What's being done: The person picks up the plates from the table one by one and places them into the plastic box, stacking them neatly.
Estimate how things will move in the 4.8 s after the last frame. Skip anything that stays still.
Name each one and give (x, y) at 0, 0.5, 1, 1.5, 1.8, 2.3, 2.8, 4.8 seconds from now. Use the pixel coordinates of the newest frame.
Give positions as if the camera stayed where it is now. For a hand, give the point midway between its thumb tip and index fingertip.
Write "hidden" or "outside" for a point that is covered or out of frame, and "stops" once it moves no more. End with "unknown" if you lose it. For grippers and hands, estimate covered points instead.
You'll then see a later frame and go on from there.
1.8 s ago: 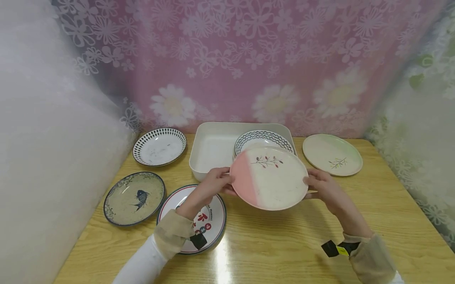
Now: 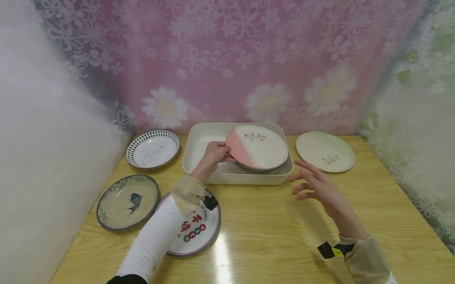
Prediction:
pink and cream plate: (257, 147) (256, 149) (253, 148) (253, 149) (252, 149) (247, 143) stops
left hand: (237, 148) (237, 150) (235, 148) (238, 152) (237, 151) (231, 142) (235, 151) (233, 165)
right hand: (300, 165) (301, 166) (299, 168) (297, 169) (298, 168) (304, 164) (342, 143) (351, 169)

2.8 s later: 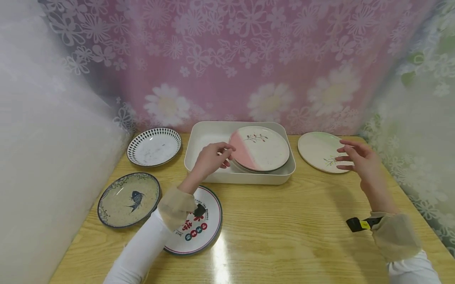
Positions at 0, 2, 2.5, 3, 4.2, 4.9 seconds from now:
green and cream plate: (326, 151) (330, 156) hidden hidden (259, 172) (256, 159)
left hand: (238, 150) (236, 164) (237, 164) (240, 163) (232, 168) (227, 155)
right hand: (346, 144) (354, 170) unknown

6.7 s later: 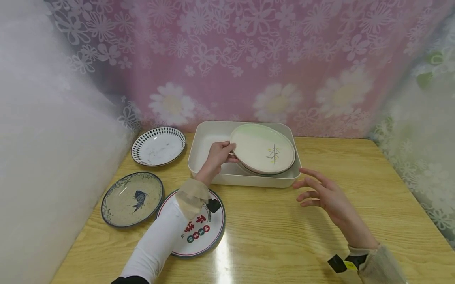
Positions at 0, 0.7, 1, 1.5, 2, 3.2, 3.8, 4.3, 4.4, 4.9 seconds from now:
white plate with red characters: (191, 222) (191, 222) (191, 222) (191, 222) (191, 222) (191, 222) (197, 220) (205, 212) (208, 208) (231, 196)
left hand: (241, 146) (244, 148) (242, 145) (237, 141) (223, 136) (190, 187) (192, 190) (194, 185) (196, 183) (209, 179)
right hand: (304, 173) (302, 175) (302, 176) (302, 177) (294, 180) (266, 194) (264, 201) (263, 200) (263, 197) (269, 187)

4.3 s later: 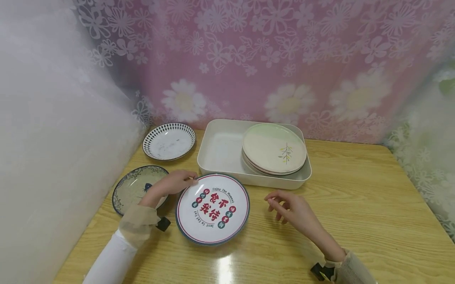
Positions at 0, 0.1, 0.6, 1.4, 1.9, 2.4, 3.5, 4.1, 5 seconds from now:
white plate with red characters: (213, 208) (216, 204) (240, 193) (259, 187) (276, 151) (278, 145) stops
left hand: (203, 182) (204, 179) (218, 176) (228, 171) (220, 171) (211, 173) (208, 180) (198, 175) (133, 171)
right hand: (271, 200) (272, 197) (278, 188) (296, 183) (311, 156) (309, 150) (304, 154) (308, 152) (295, 165)

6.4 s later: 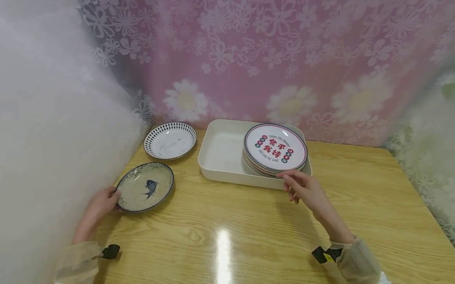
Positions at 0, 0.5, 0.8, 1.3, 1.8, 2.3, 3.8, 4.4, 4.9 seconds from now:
beige plate with blue fish: (145, 187) (164, 175) (193, 177) (230, 196) (241, 198) (260, 166) (278, 142) stops
left hand: (127, 191) (148, 177) (175, 175) (209, 185) (219, 187) (221, 174) (206, 179) stops
right hand: (284, 177) (278, 177) (266, 179) (262, 190) (274, 191) (295, 166) (308, 146) stops

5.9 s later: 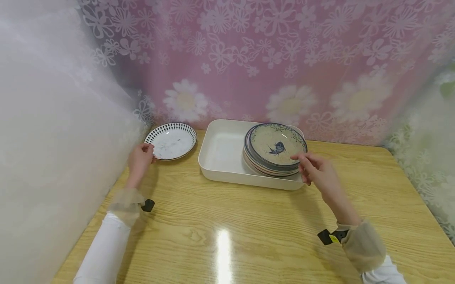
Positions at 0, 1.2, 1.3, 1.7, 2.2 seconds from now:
white plate with black dashed rim: (170, 141) (170, 142) (170, 142) (169, 137) (189, 136)
left hand: (158, 147) (158, 153) (158, 153) (157, 147) (170, 144)
right hand: (299, 157) (283, 181) (283, 181) (282, 181) (280, 175)

